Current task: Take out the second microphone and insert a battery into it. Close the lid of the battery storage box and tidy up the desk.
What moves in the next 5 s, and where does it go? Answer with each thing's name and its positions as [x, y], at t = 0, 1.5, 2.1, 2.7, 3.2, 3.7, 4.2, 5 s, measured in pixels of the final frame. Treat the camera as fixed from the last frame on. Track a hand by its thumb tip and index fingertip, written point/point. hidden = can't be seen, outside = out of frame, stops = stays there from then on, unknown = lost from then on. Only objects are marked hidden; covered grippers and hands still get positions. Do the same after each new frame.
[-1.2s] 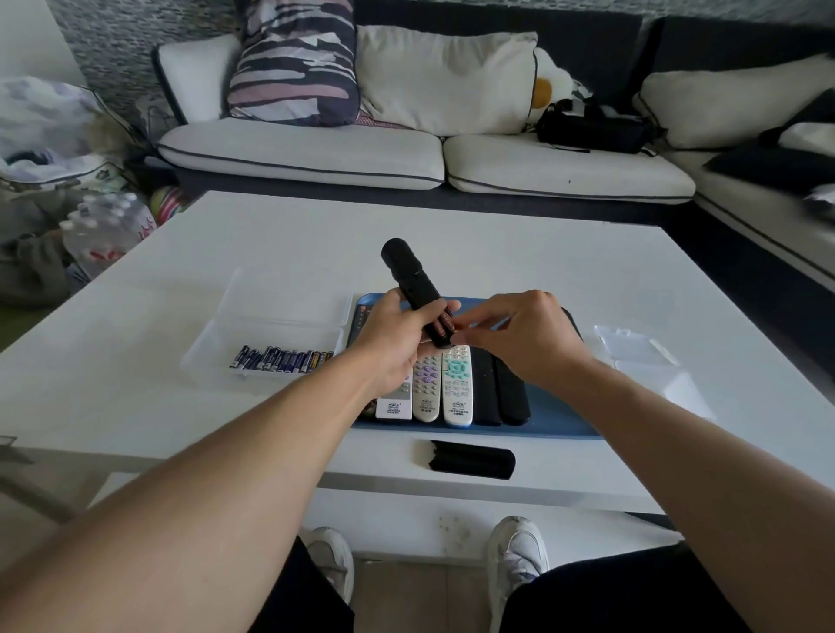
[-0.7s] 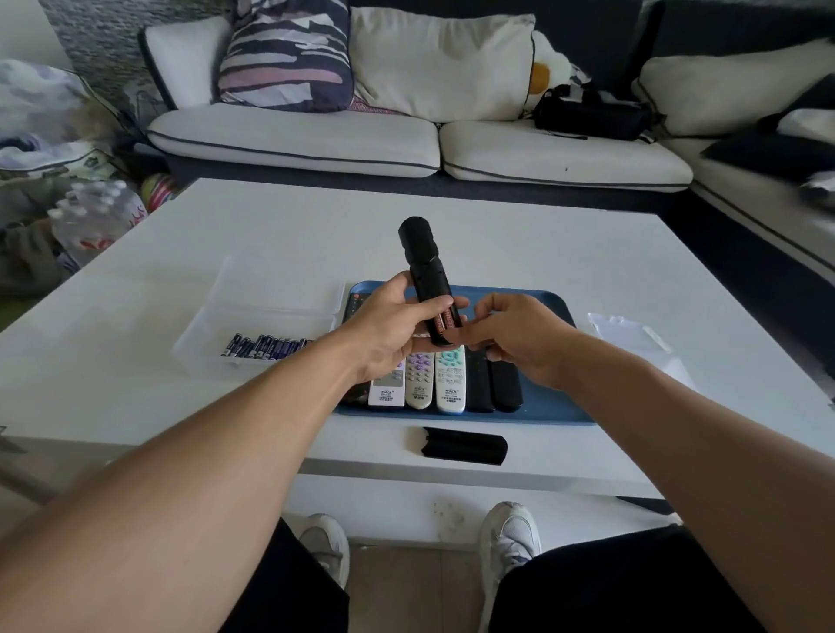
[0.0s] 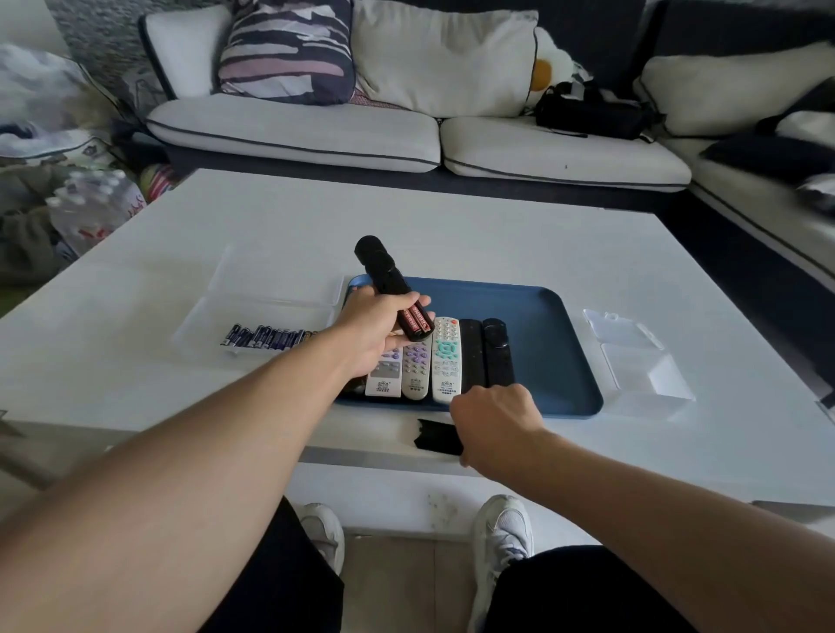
black handheld microphone: [393, 286] [418, 277] [432, 285] [436, 289] [488, 295] [533, 341] [525, 358] [523, 348]
black microphone battery cover: [450, 440] [454, 307] [466, 315] [471, 313] [525, 299] hidden hidden hidden
left hand: [416, 298]/[411, 292] [436, 283]/[417, 268] [438, 285]/[419, 271] [439, 287]/[404, 248] [449, 292]/[438, 274] [505, 393]/[498, 346] [501, 404]/[495, 353] [588, 376]/[555, 322]
right hand: [470, 435]/[472, 424] [464, 306]/[459, 319] [470, 322]/[461, 333] [476, 314]/[469, 331] [531, 294]/[521, 296] [556, 369]/[544, 366] [548, 394]/[537, 387] [671, 341]/[662, 361]

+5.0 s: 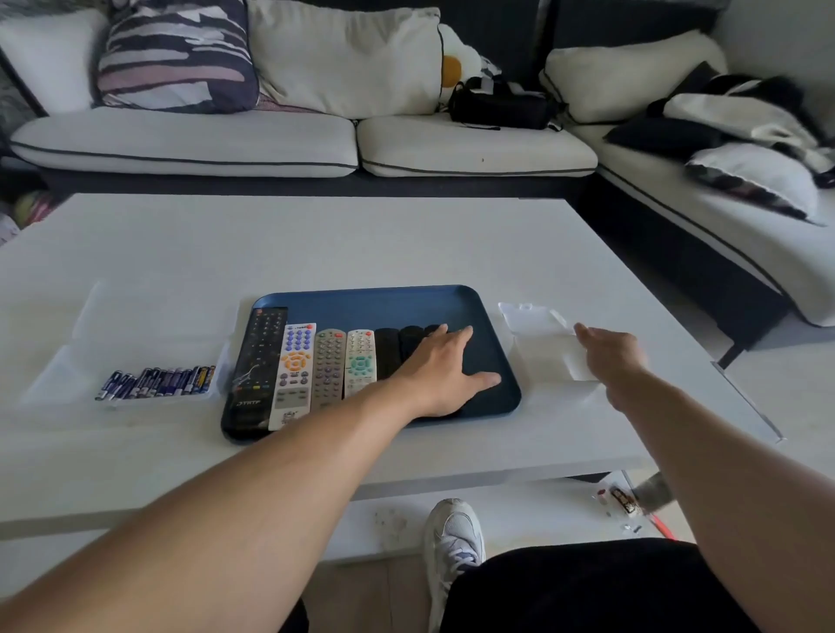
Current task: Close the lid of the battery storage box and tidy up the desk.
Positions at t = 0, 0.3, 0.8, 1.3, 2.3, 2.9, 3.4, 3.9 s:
large clear battery storage box: [137, 362] [137, 362] [137, 362] [137, 362] [137, 362] [137, 362] [181, 364] [162, 371]
left hand: [499, 375]/[466, 322] [554, 402]/[500, 310] [545, 381]/[539, 339] [547, 376]/[536, 347] [510, 344]/[497, 310] [230, 333]/[199, 302] [56, 363]/[27, 362] outside/[17, 374]
right hand: [578, 326]/[574, 346] [570, 336]/[571, 321] [576, 351]/[577, 337] [571, 353]/[580, 351] [578, 310]/[575, 310] [283, 306]/[266, 295] [249, 335]/[247, 322] [203, 319]/[216, 335]

